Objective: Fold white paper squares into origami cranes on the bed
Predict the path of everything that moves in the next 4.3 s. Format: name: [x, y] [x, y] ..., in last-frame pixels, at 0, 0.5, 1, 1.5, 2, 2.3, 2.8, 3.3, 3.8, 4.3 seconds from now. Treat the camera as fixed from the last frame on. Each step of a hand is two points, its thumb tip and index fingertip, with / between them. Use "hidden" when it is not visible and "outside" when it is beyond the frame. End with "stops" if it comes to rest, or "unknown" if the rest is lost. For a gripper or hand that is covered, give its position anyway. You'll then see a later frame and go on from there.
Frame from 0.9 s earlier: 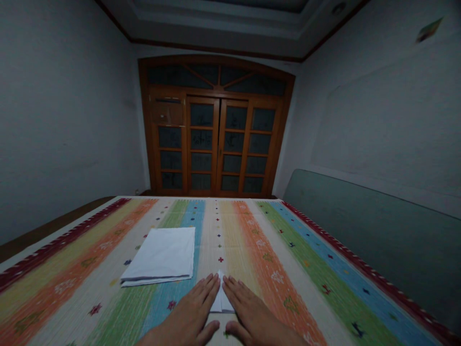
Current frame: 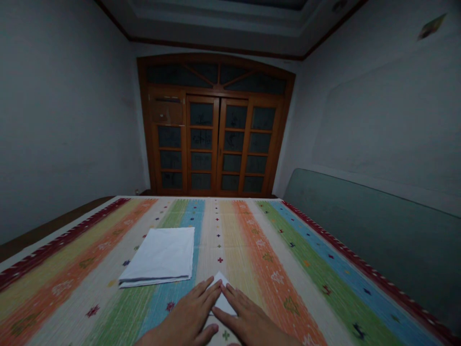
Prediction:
folded white origami paper: [221, 294] [222, 296] [222, 297] [219, 294] [222, 301] [215, 307] [220, 308] stops
left hand: [214, 330]/[226, 288] [209, 323]/[225, 289] [210, 316]/[221, 296] [206, 309]/[222, 302] [200, 302]/[217, 295] [202, 290]/[210, 286] [195, 307]/[219, 294] [203, 334]/[215, 293] [203, 329]/[215, 292] [198, 310]/[210, 299]
right hand: outside/[213, 309] [233, 335]/[224, 292] [236, 321]/[226, 292] [227, 317]/[218, 303] [240, 323]/[224, 289] [231, 304]/[225, 280] [239, 306]/[221, 295] [235, 326]/[221, 294] outside/[215, 298] [240, 305]/[223, 299]

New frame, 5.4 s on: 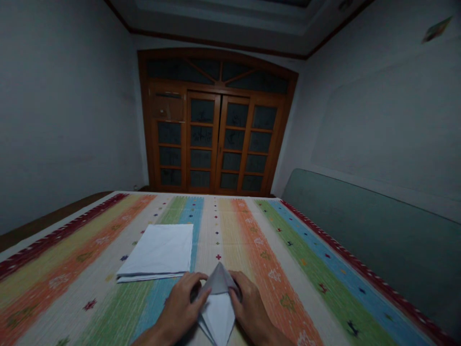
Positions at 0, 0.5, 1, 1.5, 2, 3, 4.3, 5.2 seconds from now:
folded white origami paper: [218, 306] [218, 303] [214, 304] [213, 307] [212, 309] [212, 312] [212, 307] [213, 306]
left hand: [208, 288]/[209, 284] [205, 291]/[210, 278] [201, 296]/[205, 266] [200, 296]/[204, 276] [205, 296]/[202, 298] [193, 330]/[209, 316] [200, 331]/[215, 329] [202, 322]/[209, 323]
right hand: [232, 291]/[221, 278] [232, 287]/[227, 270] [228, 289]/[226, 272] [230, 297]/[222, 284] [228, 304]/[218, 296] outside/[210, 316] [217, 343]/[213, 341] [214, 343]/[213, 329]

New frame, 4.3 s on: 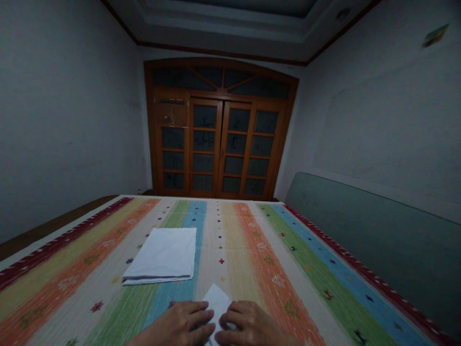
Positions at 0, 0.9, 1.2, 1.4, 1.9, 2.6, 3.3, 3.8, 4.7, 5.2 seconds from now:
folded white origami paper: [215, 311] [216, 311] [216, 310] [216, 310] [214, 313] [219, 302] [223, 297] [222, 299] [221, 310] [219, 313]
left hand: [204, 336]/[218, 335] [206, 326]/[212, 328] outside/[215, 332] [201, 334]/[217, 325] [197, 307]/[207, 297] [202, 296]/[205, 269] [210, 322]/[219, 299] [206, 320]/[215, 302] [207, 317]/[218, 316] [206, 304]/[220, 301]
right hand: outside outside/[217, 334] [218, 333]/[218, 334] [222, 329]/[219, 333] [239, 314]/[229, 307] [232, 287]/[231, 288] [236, 314]/[225, 316] [240, 309]/[227, 292] [232, 330]/[223, 308] [236, 311]/[224, 306]

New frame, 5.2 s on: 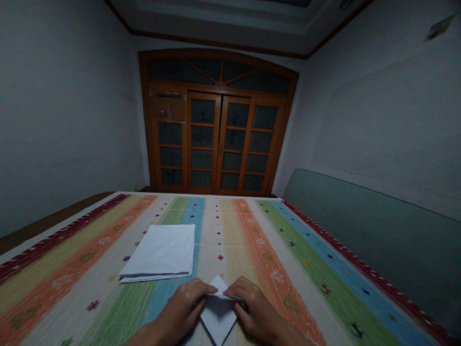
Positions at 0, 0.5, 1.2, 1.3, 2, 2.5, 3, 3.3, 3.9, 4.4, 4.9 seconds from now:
left hand: [205, 300]/[219, 297] [206, 292]/[215, 281] [208, 291]/[214, 274] [210, 293]/[216, 275] [210, 296]/[212, 272] [207, 294]/[210, 275] [207, 291]/[211, 280] [209, 291]/[214, 289] [208, 316]/[217, 288] [209, 317]/[217, 295] [211, 313]/[215, 306]
right hand: [235, 307]/[223, 302] [231, 292]/[225, 272] [232, 290]/[226, 274] [232, 290]/[227, 274] [225, 294]/[224, 274] [226, 308]/[224, 280] [225, 311]/[221, 284] [224, 309]/[218, 287] [227, 308]/[221, 285] [227, 312]/[220, 288] [230, 325]/[221, 285]

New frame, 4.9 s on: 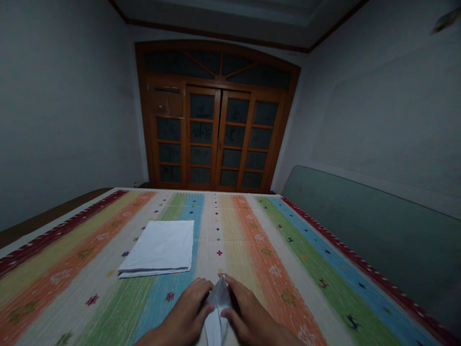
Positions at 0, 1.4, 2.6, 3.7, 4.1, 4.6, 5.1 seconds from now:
folded white origami paper: [217, 311] [217, 307] [217, 306] [216, 307] [215, 306] [215, 290] [221, 288]
left hand: [210, 306]/[215, 300] [199, 299]/[211, 301] [200, 300]/[216, 299] [203, 310]/[218, 308] [207, 305]/[216, 304] [209, 305]/[217, 308] [203, 311]/[220, 301]
right hand: [229, 318]/[221, 280] [231, 298]/[220, 300] [230, 308]/[216, 298] [227, 319]/[216, 313] [218, 344]/[213, 319] [236, 320]/[222, 309] [237, 289]/[226, 288]

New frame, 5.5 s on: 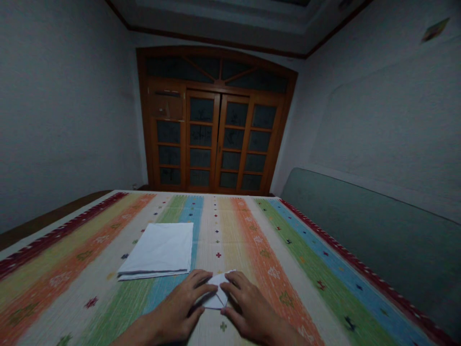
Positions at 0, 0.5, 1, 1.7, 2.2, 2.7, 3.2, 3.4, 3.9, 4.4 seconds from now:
left hand: [199, 309]/[219, 293] [202, 306]/[221, 294] [212, 285]/[215, 283] [213, 292]/[210, 284] [212, 291]/[213, 281] [211, 281]/[212, 284] [213, 281]/[208, 276] [211, 281]/[207, 272] [216, 288]/[208, 273] [212, 289]/[213, 289]
right hand: [225, 313]/[220, 293] [227, 298]/[220, 300] [227, 289]/[223, 281] [225, 281]/[227, 274] [228, 287]/[222, 278] [228, 298]/[218, 280] [224, 283]/[223, 277] [222, 283]/[221, 284] [225, 280]/[223, 291] [230, 282]/[230, 289]

